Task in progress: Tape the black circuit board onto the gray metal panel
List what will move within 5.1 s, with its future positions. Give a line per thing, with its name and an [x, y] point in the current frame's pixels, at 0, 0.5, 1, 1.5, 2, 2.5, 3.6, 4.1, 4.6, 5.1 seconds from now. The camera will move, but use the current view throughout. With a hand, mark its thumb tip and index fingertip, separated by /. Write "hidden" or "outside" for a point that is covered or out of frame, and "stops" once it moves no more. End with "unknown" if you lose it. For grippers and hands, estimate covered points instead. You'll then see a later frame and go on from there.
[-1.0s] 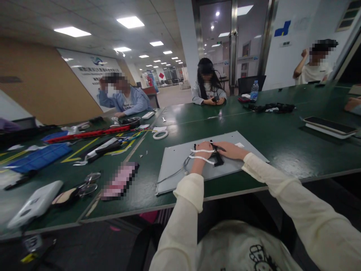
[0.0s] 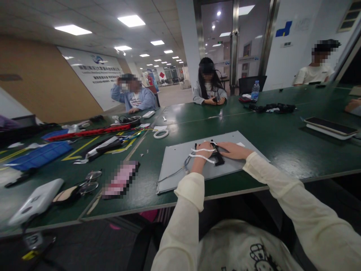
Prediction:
white tape strip: [203, 150] [203, 150] [203, 151] [204, 150] [215, 143] stops
white tape strip: [202, 157] [203, 157] [204, 160] [203, 159] [197, 157] [200, 167] [199, 170] stops
left hand: [211, 145]/[211, 147] [211, 145]/[211, 146] [211, 143]/[212, 143] [209, 142]/[210, 141] [205, 131]/[214, 138] [215, 150]/[215, 145] [215, 158]/[217, 151] [212, 159]/[216, 150] [212, 160]/[215, 148] [206, 153]/[207, 147]
right hand: [220, 153]/[215, 145] [222, 155]/[218, 148] [215, 149]/[218, 156] [215, 148]/[218, 153] [224, 139]/[229, 146] [224, 147]/[227, 150] [224, 153]/[228, 152] [225, 151]/[229, 152] [228, 153]/[230, 154] [217, 162]/[213, 157]

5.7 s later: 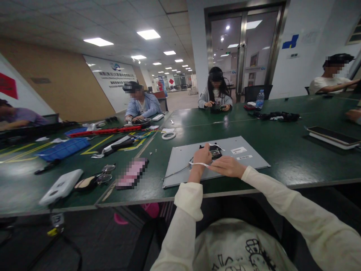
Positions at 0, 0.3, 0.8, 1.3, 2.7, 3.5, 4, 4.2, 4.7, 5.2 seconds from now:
gray metal panel: [214, 160] [214, 160] [214, 160] [214, 160] [214, 160] [215, 158] [219, 151] [227, 147] [245, 143] [274, 146]
black circuit board with cables: [213, 152] [213, 152] [213, 152] [213, 152] [213, 152] [213, 152] [213, 145] [221, 140] [241, 137] [268, 138]
white tape strip: [217, 146] [217, 146] [217, 146] [217, 146] [217, 146] [217, 146] [219, 140] [227, 136] [247, 133] [277, 135]
white tape strip: [201, 164] [204, 154] [192, 154] [192, 159] [194, 162] [194, 163] [196, 153] [204, 144] [222, 135] [249, 132]
left hand: [208, 153]/[209, 149] [195, 142]/[204, 150] [192, 148]/[193, 145] [191, 154]/[191, 150] [188, 155]/[188, 149] [187, 155]/[188, 150] [178, 149]/[178, 146] [180, 150]/[180, 147] stops
right hand: [216, 169]/[209, 169] [218, 162]/[212, 162] [202, 162]/[197, 162] [199, 167]/[196, 167] [204, 164]/[200, 165] [209, 182]/[200, 167] [206, 169]/[202, 156] [209, 156]/[209, 147] [221, 143]/[226, 138] [243, 138]/[250, 136]

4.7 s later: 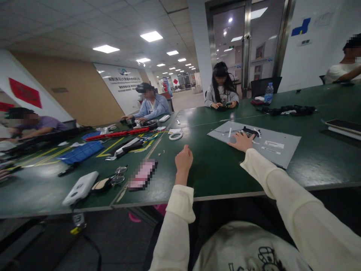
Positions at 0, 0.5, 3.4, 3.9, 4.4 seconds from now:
gray metal panel: [255, 141] [287, 142] [302, 142] stops
black circuit board with cables: [250, 134] [280, 134] hidden [284, 114] [251, 132]
white tape strip: [256, 129] [290, 130] hidden hidden [258, 126]
white tape strip: [230, 132] [259, 128] [305, 136] stops
left hand: [189, 150]/[188, 148] [190, 150]/[189, 148] [194, 152]/[194, 152] stops
right hand: [229, 141]/[234, 136] [252, 135]/[260, 133] unknown

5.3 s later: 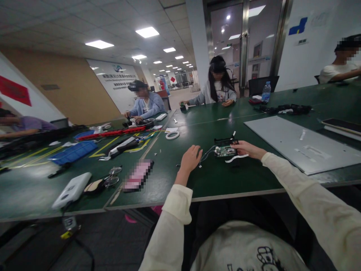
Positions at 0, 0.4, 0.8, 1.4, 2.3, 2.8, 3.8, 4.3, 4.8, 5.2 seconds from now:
black circuit board with cables: [225, 150] [222, 154] [217, 155] stops
white tape strip: [234, 135] [233, 137] [232, 137] [232, 137] [226, 136] [200, 137] [202, 151] stops
white tape strip: [303, 135] [303, 135] [303, 135] [303, 135] [303, 135] [303, 135] [303, 135] [292, 132] [281, 129] [271, 127]
left hand: [201, 151]/[201, 149] [201, 152]/[201, 152] [201, 152]/[200, 154] [201, 152]/[202, 154] [210, 141]/[210, 144] [210, 145]/[211, 146] stops
right hand: [231, 148]/[231, 146] [228, 150]/[226, 148] [225, 149]/[229, 153] [231, 135]/[232, 132] [226, 138]/[227, 139] [206, 140]/[205, 141] [220, 143]/[214, 135] unknown

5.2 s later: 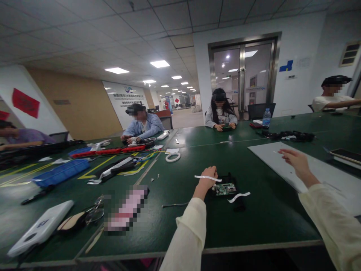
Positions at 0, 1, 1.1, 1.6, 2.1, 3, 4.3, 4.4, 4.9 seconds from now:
gray metal panel: [307, 172] [307, 172] [307, 172] [307, 172] [307, 172] [307, 172] [307, 172] [307, 172] [291, 173]
black circuit board with cables: [225, 187] [225, 187] [225, 187] [225, 187] [226, 184] [230, 183] [231, 177] stops
white tape strip: [284, 154] [197, 184] [198, 183] [200, 187] stops
right hand: [282, 153]/[280, 152] [203, 190]/[197, 187] [204, 190]/[197, 187] [219, 167]/[214, 163] [258, 163]/[261, 160] [260, 163]/[263, 160] [243, 171]/[243, 163] [246, 166]/[247, 159] [254, 166]/[258, 162]

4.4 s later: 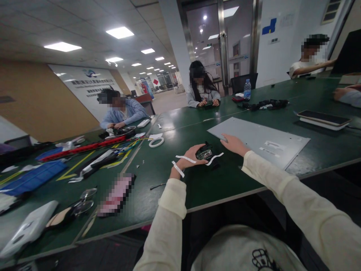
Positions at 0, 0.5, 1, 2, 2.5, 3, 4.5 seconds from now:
gray metal panel: [257, 141] [255, 141] [230, 151] [207, 162] stops
black circuit board with cables: [205, 154] [203, 152] [198, 145] [203, 151] [207, 153] stops
white tape strip: [186, 158] [185, 157] [179, 155] [185, 157] [189, 156] stops
left hand: [207, 163]/[205, 144] [207, 161]/[204, 143] [202, 155]/[197, 137] [206, 160]/[203, 142] [209, 161]/[207, 144] [209, 161]/[207, 145] [209, 160]/[208, 148]
right hand: [222, 141]/[223, 135] [230, 140]/[234, 136] [211, 161]/[210, 152] [227, 145]/[226, 139] [225, 145]/[224, 139] [225, 145]/[224, 139] [218, 155]/[220, 155]

